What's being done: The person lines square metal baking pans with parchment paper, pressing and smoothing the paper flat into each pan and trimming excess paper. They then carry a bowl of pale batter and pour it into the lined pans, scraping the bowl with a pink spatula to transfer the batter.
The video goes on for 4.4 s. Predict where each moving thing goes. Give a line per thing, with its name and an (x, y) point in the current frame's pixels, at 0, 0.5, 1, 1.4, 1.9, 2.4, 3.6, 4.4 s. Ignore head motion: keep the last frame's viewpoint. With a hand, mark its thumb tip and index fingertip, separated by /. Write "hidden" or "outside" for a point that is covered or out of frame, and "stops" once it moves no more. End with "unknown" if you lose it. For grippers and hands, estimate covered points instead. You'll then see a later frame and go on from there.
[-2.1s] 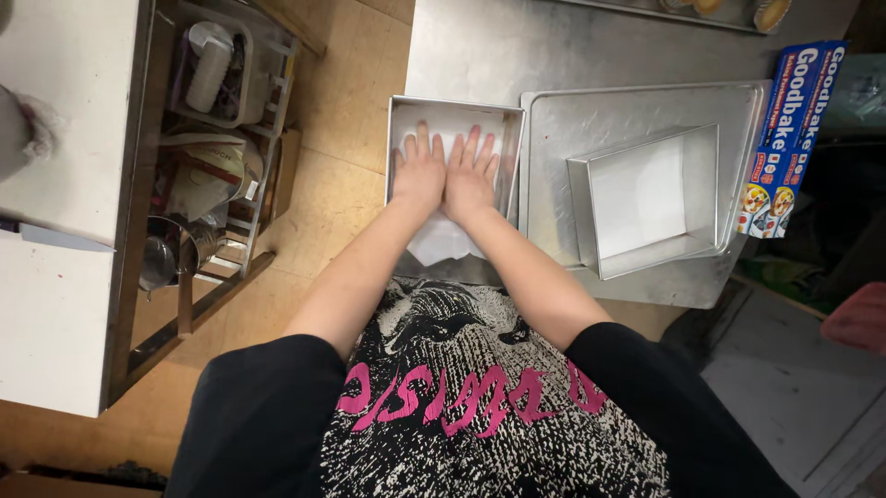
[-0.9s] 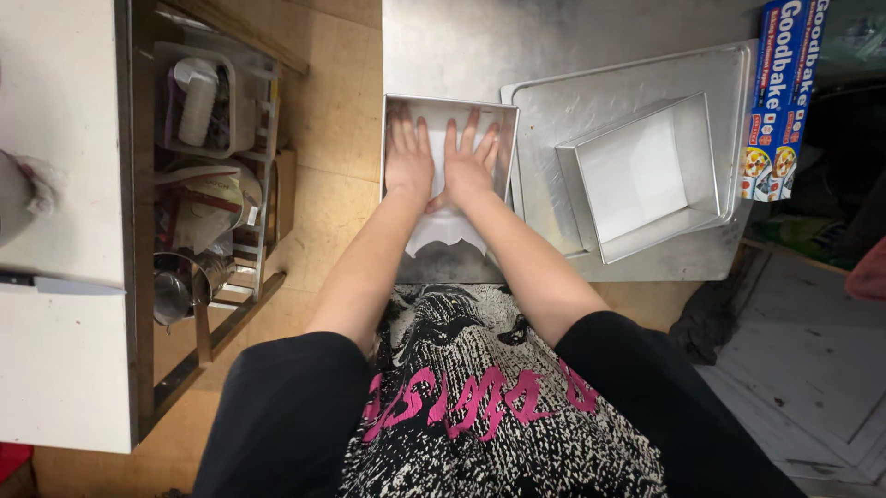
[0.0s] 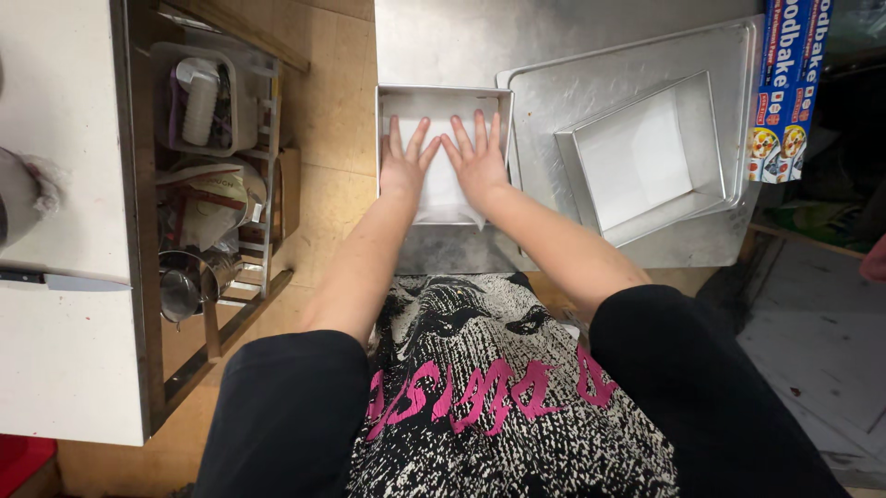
square metal baking pan: (444, 155) (442, 152) (442, 152) (443, 159) (439, 164) (438, 163) (438, 170) (444, 176)
left hand: (413, 172)/(443, 124) (439, 186)/(439, 144) (427, 155)/(443, 122) (424, 199)/(435, 180) (425, 206)/(436, 194) (426, 193)/(431, 177) (449, 172)/(446, 149) (439, 135)/(442, 106)
right hand: (463, 168)/(437, 127) (461, 182)/(460, 154) (439, 200)/(438, 176) (455, 212)/(461, 180) (460, 204)/(455, 177) (464, 214)/(460, 209) (504, 192)/(496, 181) (489, 185)/(479, 175)

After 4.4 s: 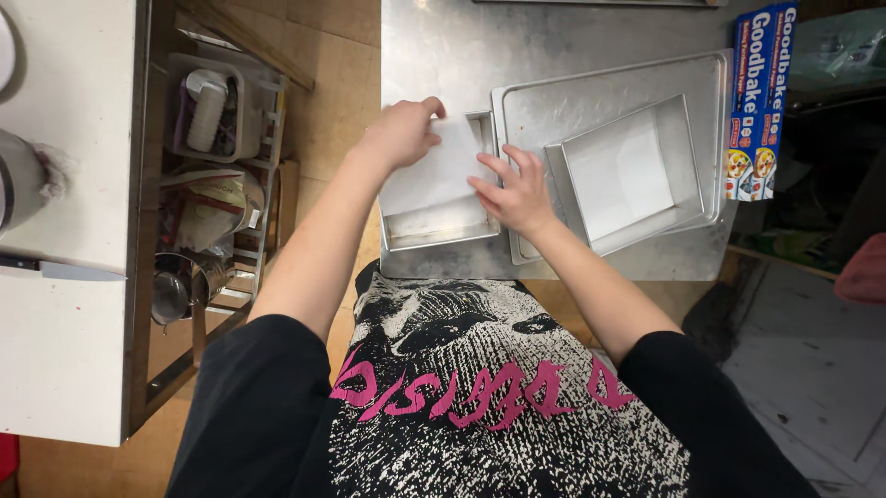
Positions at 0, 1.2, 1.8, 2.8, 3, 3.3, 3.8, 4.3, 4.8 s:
square metal baking pan: (439, 183) (439, 184) (438, 172) (442, 168) (444, 168) (444, 168) (445, 165) (454, 159) (454, 141)
white parchment paper sheet: (432, 169) (438, 187) (436, 171) (441, 174) (442, 173) (444, 175) (445, 167) (450, 162) (456, 146)
left hand: (435, 144)/(439, 117) (392, 159)/(390, 154) (427, 195)/(430, 164) (416, 171)/(429, 124) (423, 155)/(433, 119) (419, 159)/(431, 119) (415, 171)/(432, 122) (418, 221)/(411, 189) (328, 326)/(314, 319)
right hand: (482, 193)/(473, 182) (471, 150)/(467, 143) (443, 206)/(438, 167) (457, 156)/(442, 118) (455, 148)/(454, 140) (463, 162)/(462, 149) (464, 163)/(470, 148) (439, 181)/(434, 156) (447, 150)/(452, 124)

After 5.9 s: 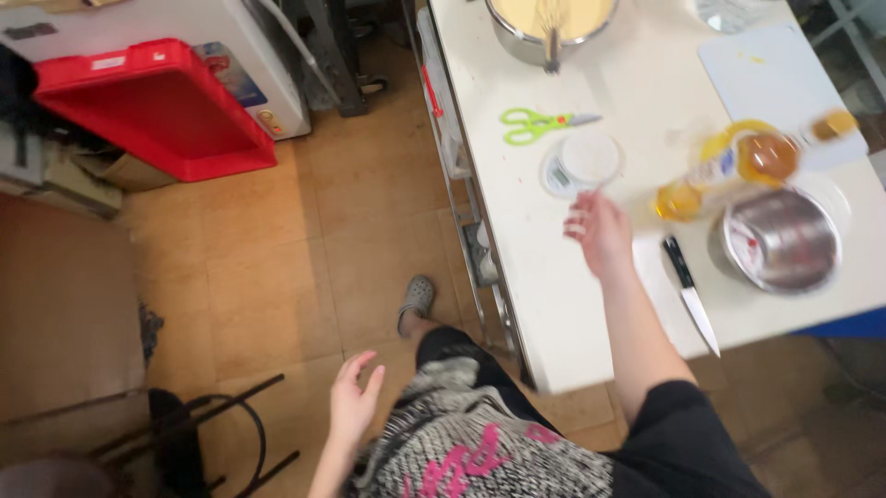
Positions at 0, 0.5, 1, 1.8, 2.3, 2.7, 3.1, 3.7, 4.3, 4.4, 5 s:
steel mixing bowl of pale batter: (551, 14) (551, 14) (558, 37) (559, 58) (566, 29) (564, 14) (564, 19) (558, 39) (557, 39) (557, 40) (560, 26)
metal balloon whisk: (551, 30) (565, 56) (521, 91) (581, 63) (563, 124) (569, 110) (570, 113) (572, 136) (556, 134) (557, 133) (559, 111)
left hand: (380, 370)/(372, 355) (368, 155)/(368, 152) (475, 53)/(493, 79) (486, 71)/(497, 98) (492, 45)/(506, 69) (494, 25)/(507, 51) (492, 28)/(505, 54) (503, 31)/(507, 51) (506, 20)/(515, 62) (505, 20)/(514, 63) outside/(513, 42)
right hand: (597, 193)/(580, 194) (549, 130)/(576, 97) (520, 117)/(518, 126) (517, 118)/(513, 130) (541, 172)/(523, 190) (552, 156)/(533, 178) (554, 162)/(530, 176) (530, 179)/(521, 184) (521, 179)/(503, 194) (523, 178)/(511, 195) (540, 163)/(555, 177)

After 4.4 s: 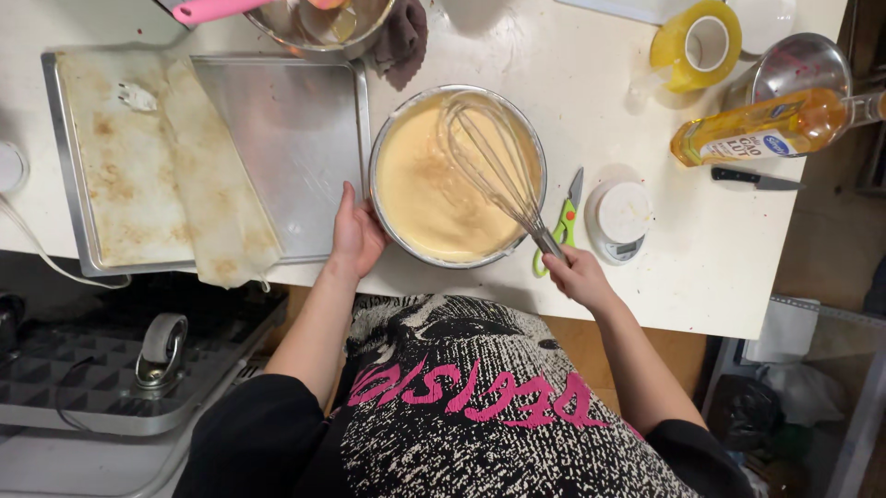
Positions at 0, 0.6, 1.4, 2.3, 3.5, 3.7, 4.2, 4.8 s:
steel mixing bowl of pale batter: (457, 177) (450, 171) (441, 169) (460, 178) (450, 184) (449, 190) (520, 248) (739, 282)
metal balloon whisk: (515, 196) (496, 184) (505, 172) (375, 4) (352, 17) (352, 17) hidden hidden
pink silicone spatula: (242, 6) (242, 6) (242, 6) outside (598, 268) (601, 312) (681, 383) (845, 400)
left hand: (346, 184)/(395, 190) (323, 177)/(374, 184) (309, 166)/(364, 175) outside (351, 164)/(379, 173) (360, 181)/(384, 185) (432, 266)/(453, 250) (712, 256)/(711, 254)
right hand: (546, 256)/(554, 273) (540, 232)/(557, 222) (556, 204)/(565, 192) (432, 55)/(432, 40) (562, 311)/(552, 308) (567, 354)/(556, 346) (639, 410)/(631, 402) (794, 423)/(780, 413)

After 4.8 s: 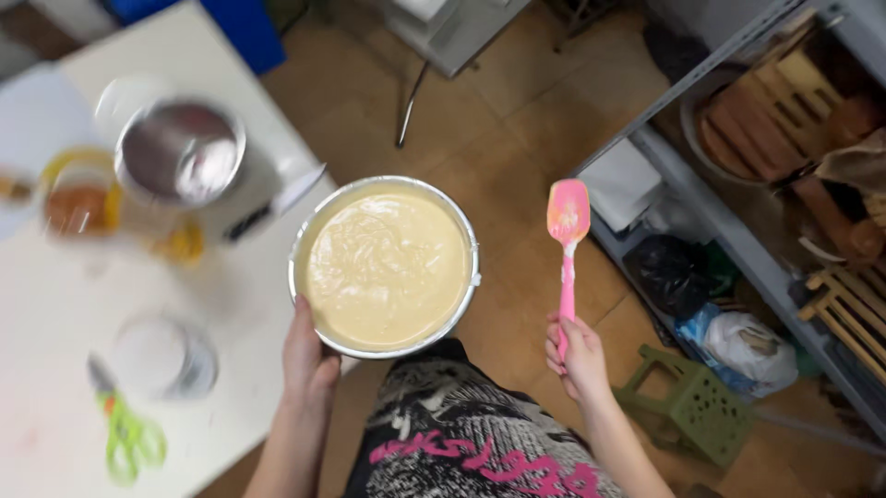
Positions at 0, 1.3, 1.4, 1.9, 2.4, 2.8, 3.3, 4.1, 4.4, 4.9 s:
steel mixing bowl of pale batter: (383, 267) outside outside outside outside outside outside outside outside outside
pink silicone spatula: (569, 263) outside outside outside outside outside outside outside outside outside
left hand: (298, 293)/(323, 278) outside outside outside outside outside outside outside outside outside
right hand: (564, 319)/(550, 319) outside outside outside outside outside outside outside outside outside

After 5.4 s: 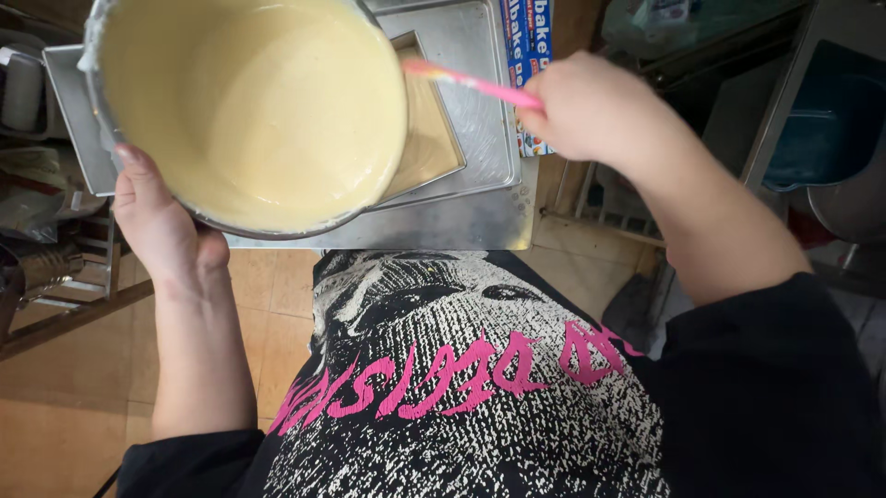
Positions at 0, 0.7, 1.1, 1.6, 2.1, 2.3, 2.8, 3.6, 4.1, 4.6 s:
steel mixing bowl of pale batter: (246, 100) (236, 73) (197, 67) (191, 89) outside outside outside outside outside outside
pink silicone spatula: (478, 86) (449, 147) (457, 144) (478, 162) (390, 126) (341, 118) (251, 126) (256, 141) (253, 136) (257, 142)
left hand: (120, 147)/(167, 135) (145, 138)/(187, 160) (98, 146)/(137, 119) (83, 185)/(129, 146) outside outside outside outside outside outside
right hand: (527, 116)/(535, 115) (494, 167)/(508, 169) (520, 167)/(521, 165) (532, 201)/(515, 212) (446, 173)/(433, 184) (391, 171)/(381, 179) (300, 194)/(292, 196) (300, 206)/(292, 208) stops

